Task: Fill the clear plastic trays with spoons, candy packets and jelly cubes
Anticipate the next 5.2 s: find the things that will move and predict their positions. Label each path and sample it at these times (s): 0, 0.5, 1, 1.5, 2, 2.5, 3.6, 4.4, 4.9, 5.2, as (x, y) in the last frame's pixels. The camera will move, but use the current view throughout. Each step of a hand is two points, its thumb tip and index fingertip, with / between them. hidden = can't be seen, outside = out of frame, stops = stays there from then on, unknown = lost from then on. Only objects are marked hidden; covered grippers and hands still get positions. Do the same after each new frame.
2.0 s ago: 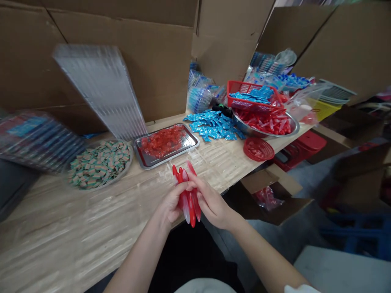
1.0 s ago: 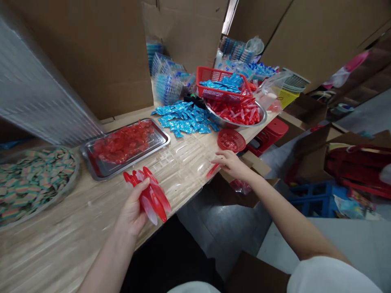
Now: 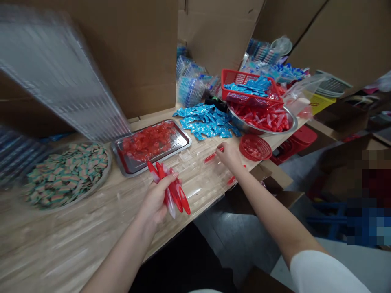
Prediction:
bunch of red plastic spoons: (170, 189) (158, 202) (142, 214) (147, 224) (125, 254) (69, 290) (39, 288) outside outside outside
red plastic spoon: hidden (188, 185) (180, 176) (184, 173) stops
red plastic spoon: hidden hidden hidden (206, 190) (208, 200) stops
red plastic spoon: hidden hidden hidden hidden (161, 225) (162, 237) (171, 230) stops
red plastic spoon: hidden hidden hidden hidden hidden hidden (98, 234) (61, 265) (82, 231) (86, 229)
left hand: (179, 175)/(175, 172) (169, 188)/(164, 186) (156, 208)/(155, 202) (158, 212)/(157, 208) (139, 231)/(136, 227) (86, 272)/(95, 254) (52, 266)/(51, 260) outside outside outside
right hand: (218, 150)/(217, 150) (182, 186)/(176, 182) (178, 180)/(173, 173) (205, 198)/(202, 197) (176, 231)/(167, 217) (165, 242)/(158, 236) (72, 265)/(70, 263) (69, 261)/(71, 259) (75, 242)/(78, 240) (29, 275)/(15, 269)

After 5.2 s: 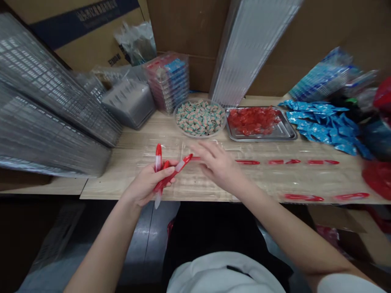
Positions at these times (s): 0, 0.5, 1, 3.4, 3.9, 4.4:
bunch of red plastic spoons: (163, 174) (130, 195) (160, 195) hidden hidden hidden
red plastic spoon: (181, 165) (191, 193) hidden hidden hidden hidden
left hand: (177, 169)/(178, 164) (143, 190)/(145, 181) (170, 196)/(167, 194) unknown
right hand: (202, 162)/(193, 155) (209, 198)/(202, 186) (175, 192)/(170, 185) (310, 131)/(334, 121) (343, 120)/(342, 115) unknown

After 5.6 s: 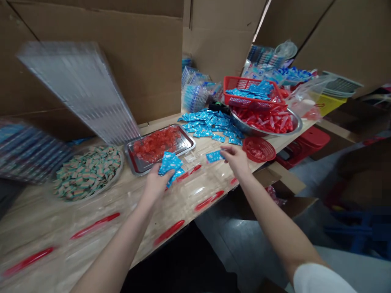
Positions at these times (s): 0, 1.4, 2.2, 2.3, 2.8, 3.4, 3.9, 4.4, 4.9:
handful of blue candy packets: (171, 167) (182, 214) (134, 211) (130, 217) hidden hidden hidden hidden hidden
blue candy packet: (214, 156) (205, 149) stops
blue candy packet: hidden (206, 182) (196, 186) stops
blue candy packet: hidden hidden hidden hidden (137, 195) (141, 183) stops
left hand: (179, 170)/(172, 168) (186, 208)/(183, 203) (136, 204)/(137, 188) (129, 212)/(132, 190) (129, 197)/(128, 190) (135, 183)/(139, 181) (154, 191)/(160, 186) (177, 194)/(188, 188) (172, 191)/(183, 185)
right hand: (217, 152)/(216, 149) (207, 183)/(204, 175) (180, 158)/(179, 155) (176, 159)/(176, 157) (136, 189)/(140, 190) (202, 186)/(202, 184) (228, 137)/(233, 135) (214, 129)/(220, 115) (219, 117)/(219, 112)

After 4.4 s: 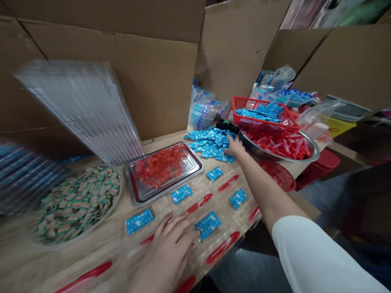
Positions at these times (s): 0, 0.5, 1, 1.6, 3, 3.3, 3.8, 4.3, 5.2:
large handful of blue candy packets: hidden (229, 143) (179, 199) outside hidden hidden hidden hidden outside
blue candy packet: hidden hidden hidden (126, 230) (75, 252) stops
left hand: (187, 243)/(201, 234) (182, 239)/(195, 231) (173, 206)/(178, 198) (72, 290)/(81, 276) unknown
right hand: (223, 150)/(229, 135) (229, 138)/(228, 133) (185, 191)/(183, 185) (103, 249)/(108, 239) outside outside unknown

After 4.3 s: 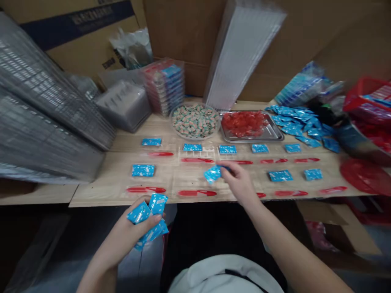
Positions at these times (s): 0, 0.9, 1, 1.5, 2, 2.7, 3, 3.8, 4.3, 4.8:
large handful of blue candy packets: (150, 218) (220, 188) (225, 190) (284, 170) (321, 119) hidden hidden hidden hidden hidden
blue candy packet: (213, 173) (191, 175) stops
left hand: (161, 215)/(157, 207) (235, 189)/(218, 180) (240, 187)/(224, 180) (284, 179)/(281, 166) (286, 158)/(285, 152) (179, 125)/(182, 122) (178, 126)/(182, 123) (194, 122)/(196, 119) (202, 122)/(198, 123) (203, 127)/(202, 125)
right hand: (216, 170)/(212, 163) (244, 174)/(241, 173) (245, 174)/(243, 171) (295, 173)/(283, 161) (310, 117)/(312, 114) (197, 113)/(194, 113) (190, 108)/(186, 107) (200, 120)/(201, 123) (205, 114)/(206, 118) (203, 119)/(204, 123)

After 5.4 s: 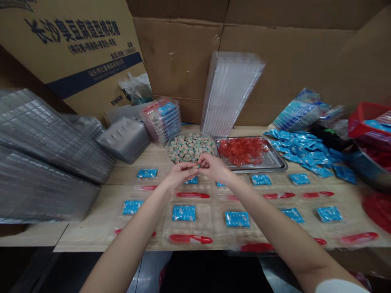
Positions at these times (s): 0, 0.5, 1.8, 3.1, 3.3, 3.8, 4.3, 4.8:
striped jelly cubes: (197, 165) (177, 162) (187, 151) (198, 159) (199, 161) (208, 177) (204, 178) (205, 180)
left hand: (199, 169)/(197, 166) (179, 159)/(176, 158) (195, 154)/(190, 149) (197, 157)/(194, 159) (200, 160)/(197, 163) (193, 189)/(198, 190) stops
right hand: (197, 172)/(198, 167) (198, 153)/(196, 154) (202, 151)/(201, 154) (202, 158)/(205, 155) (201, 160)/(200, 158) (209, 179)/(209, 176) (209, 179)/(208, 176) (204, 181)/(201, 177)

